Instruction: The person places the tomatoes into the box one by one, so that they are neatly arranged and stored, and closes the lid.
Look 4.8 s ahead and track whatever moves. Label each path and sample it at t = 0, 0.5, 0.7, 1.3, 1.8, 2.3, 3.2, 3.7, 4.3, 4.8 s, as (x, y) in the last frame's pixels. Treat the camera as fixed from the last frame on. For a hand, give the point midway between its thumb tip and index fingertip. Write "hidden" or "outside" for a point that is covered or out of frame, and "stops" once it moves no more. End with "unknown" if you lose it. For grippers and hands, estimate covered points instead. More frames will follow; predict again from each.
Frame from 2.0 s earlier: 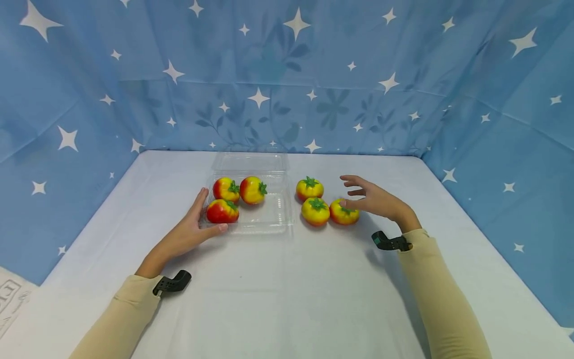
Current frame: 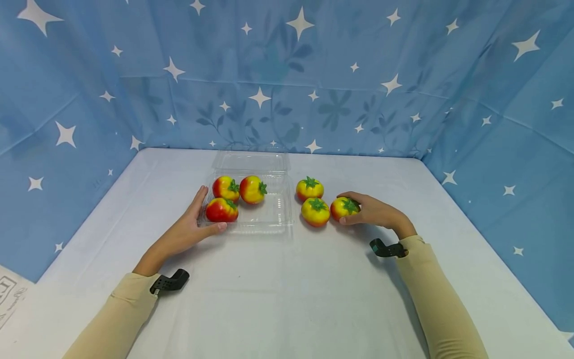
red and yellow tomato: (344, 209) (347, 204) (348, 200) (347, 190) (338, 189) (320, 187) (276, 190) (259, 200) (248, 207) (248, 208)
right hand: (343, 209) (346, 203) (349, 199) (350, 186) (341, 184) (321, 181) (278, 184) (261, 197) (250, 205) (250, 207)

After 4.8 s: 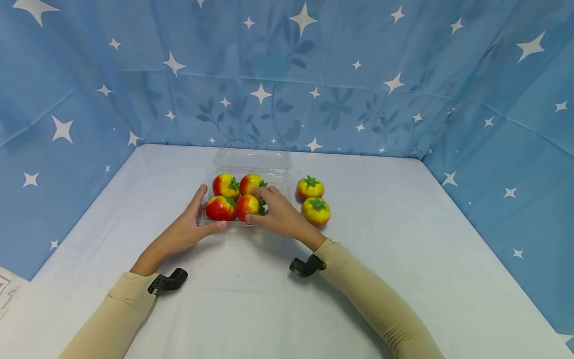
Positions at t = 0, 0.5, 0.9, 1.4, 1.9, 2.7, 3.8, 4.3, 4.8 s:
right hand: (251, 207) (253, 207) (252, 208) (253, 205) (265, 189) (308, 163) (320, 181) (315, 184) (313, 185)

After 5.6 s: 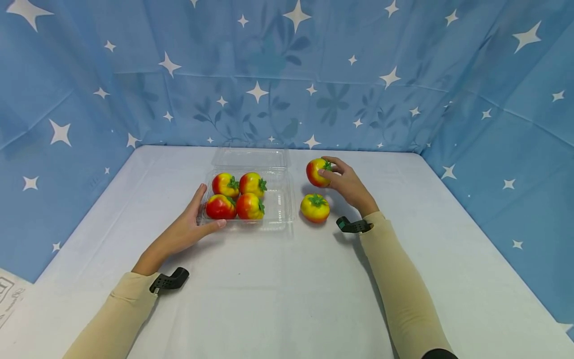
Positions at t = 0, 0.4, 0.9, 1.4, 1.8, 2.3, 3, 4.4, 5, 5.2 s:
red and yellow tomato: (319, 173) (316, 170) (311, 169) (304, 169) (301, 168) (293, 171) (279, 178) (275, 188) stops
right hand: (324, 165) (321, 161) (313, 162) (308, 162) (306, 164) (298, 167) (283, 174) (278, 185) (279, 181) (282, 178)

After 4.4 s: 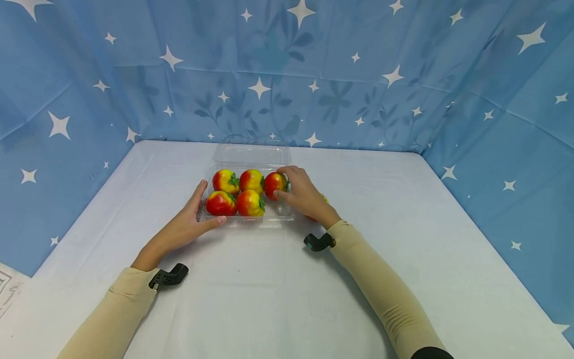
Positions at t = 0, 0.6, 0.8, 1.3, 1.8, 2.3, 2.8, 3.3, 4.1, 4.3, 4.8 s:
red and yellow tomato: (315, 209) (315, 209) (315, 209) (315, 209) (315, 209) (315, 209) (315, 209) (317, 207) (315, 200) (315, 196) (317, 188)
right hand: (279, 182) (280, 178) (283, 175) (294, 172) (305, 175) (316, 185) (318, 193) (316, 200) (316, 192) (317, 189) (315, 183)

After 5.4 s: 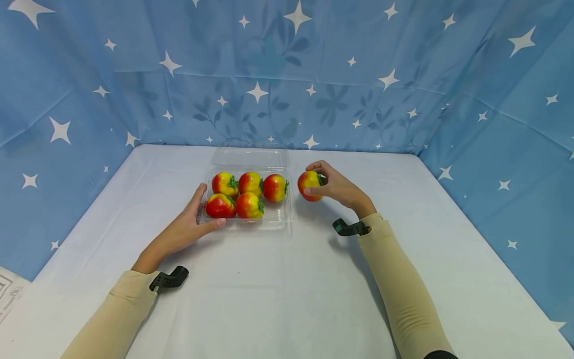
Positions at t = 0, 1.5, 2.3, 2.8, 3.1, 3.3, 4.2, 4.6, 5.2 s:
red and yellow tomato: (310, 185) (298, 177) (282, 186) (275, 194) (273, 199) (272, 201) (272, 203) stops
right hand: (310, 181) (301, 174) (286, 184) (277, 191) (276, 196) (276, 198) (276, 202) (274, 204) (276, 207)

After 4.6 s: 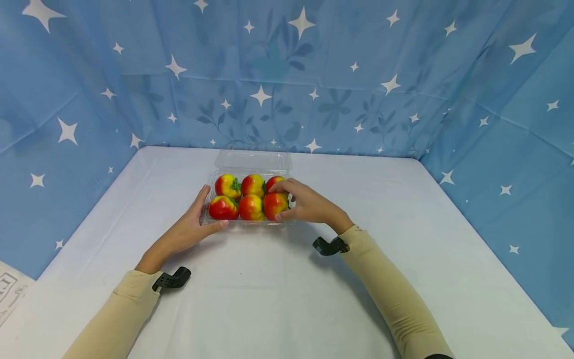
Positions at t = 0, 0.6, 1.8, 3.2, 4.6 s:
right hand: (277, 206) (279, 209) (301, 175) (293, 182) (296, 180)

